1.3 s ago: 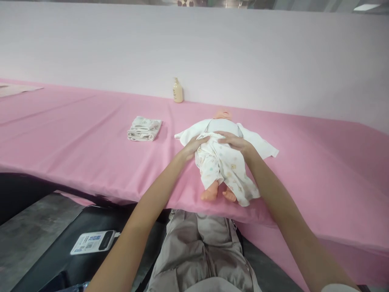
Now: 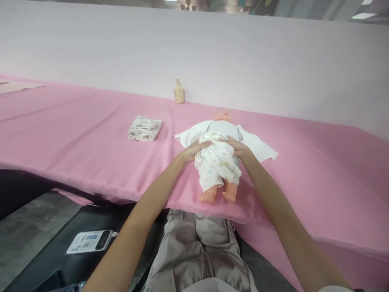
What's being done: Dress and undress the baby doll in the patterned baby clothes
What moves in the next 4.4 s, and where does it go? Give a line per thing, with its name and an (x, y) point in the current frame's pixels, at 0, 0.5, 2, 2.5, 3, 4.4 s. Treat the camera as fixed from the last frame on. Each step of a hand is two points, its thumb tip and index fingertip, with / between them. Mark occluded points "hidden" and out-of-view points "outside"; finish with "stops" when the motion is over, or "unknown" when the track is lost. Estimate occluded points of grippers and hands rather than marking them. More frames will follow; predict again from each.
left hand: (213, 143)/(215, 141) (213, 144)/(214, 140) (211, 138)/(215, 138) (214, 142)/(219, 141) (219, 147)/(222, 145) (217, 161)/(223, 148)
right hand: (217, 143)/(212, 140) (211, 150)/(208, 145) (214, 149)/(208, 140) (217, 152)/(210, 143) (224, 149)/(218, 147) (225, 154)/(228, 145)

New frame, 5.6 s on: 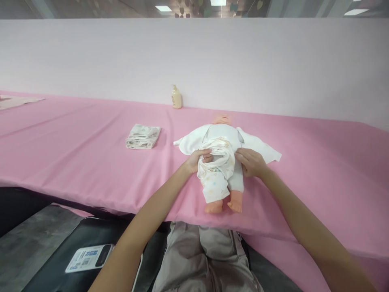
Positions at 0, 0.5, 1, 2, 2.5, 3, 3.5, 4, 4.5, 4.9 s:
patterned baby pants: (216, 166) (213, 163) (215, 166) (215, 169) (223, 167) (225, 174) (228, 164) (228, 171) (232, 175) (235, 180)
left hand: (212, 150)/(202, 157) (206, 146)/(199, 154) (218, 157)/(209, 159) (215, 155)/(209, 152) (222, 159)/(221, 148) (229, 169)/(230, 163) (236, 176)/(242, 180) (219, 150)/(220, 150) (228, 158)/(228, 160) (232, 167)/(225, 166)
right hand: (243, 162)/(233, 157) (233, 166)/(227, 160) (234, 159)/(236, 148) (227, 164)/(224, 156) (232, 156)/(231, 153) (225, 164)/(224, 164) (241, 147)/(239, 151) (241, 160)/(239, 152) (241, 158)/(250, 159) (236, 165)/(234, 163)

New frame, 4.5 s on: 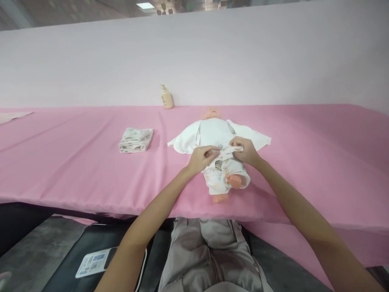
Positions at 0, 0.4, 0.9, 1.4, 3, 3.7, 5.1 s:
patterned baby pants: (224, 168) (227, 172) (225, 168) (224, 163) (222, 160) (219, 162) (220, 163)
left hand: (218, 152)/(219, 154) (223, 160)/(217, 160) (213, 153)/(210, 157) (207, 142)/(205, 144) unknown
right hand: (231, 150)/(240, 151) (226, 158)/(225, 156) (230, 149)/(239, 150) (231, 142)/(239, 145) (241, 143)/(238, 137) (233, 143)/(235, 140) (239, 139)/(241, 143)

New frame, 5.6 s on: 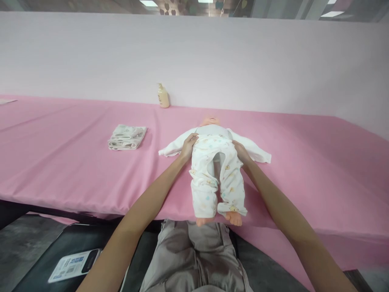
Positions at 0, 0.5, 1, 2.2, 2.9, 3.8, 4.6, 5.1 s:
patterned baby pants: (216, 171) (216, 177) (220, 182) (211, 170) (215, 178) stops
patterned long-sleeved baby shirt: (213, 141) (213, 141) (213, 141) (213, 141) (212, 143) (212, 141) (202, 142) (212, 144)
right hand: (228, 144)/(228, 146) (231, 146)/(226, 145) (234, 149)/(229, 145) (227, 135)/(230, 139) (241, 140)/(246, 143) (224, 123)/(226, 128) (213, 125)/(211, 126) (216, 124)/(215, 126)

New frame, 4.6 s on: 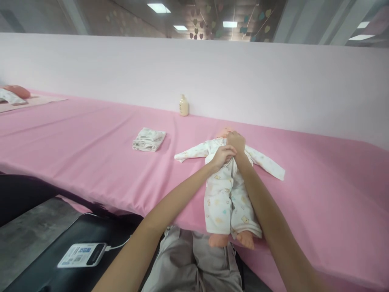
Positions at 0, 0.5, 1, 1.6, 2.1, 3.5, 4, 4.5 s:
left hand: (235, 154)/(235, 154) (224, 139)/(222, 140) (229, 135)/(231, 137) (227, 138)/(230, 138) (227, 137)/(230, 137) (226, 142)/(229, 137) (225, 144)/(227, 142) (222, 147)/(227, 143)
right hand: (231, 137)/(228, 138) (234, 137)/(232, 138) (235, 136)/(233, 137) (233, 139)/(230, 138) (235, 134)/(229, 139) (231, 140)/(230, 140) (231, 139)/(228, 141) (232, 147)/(232, 147)

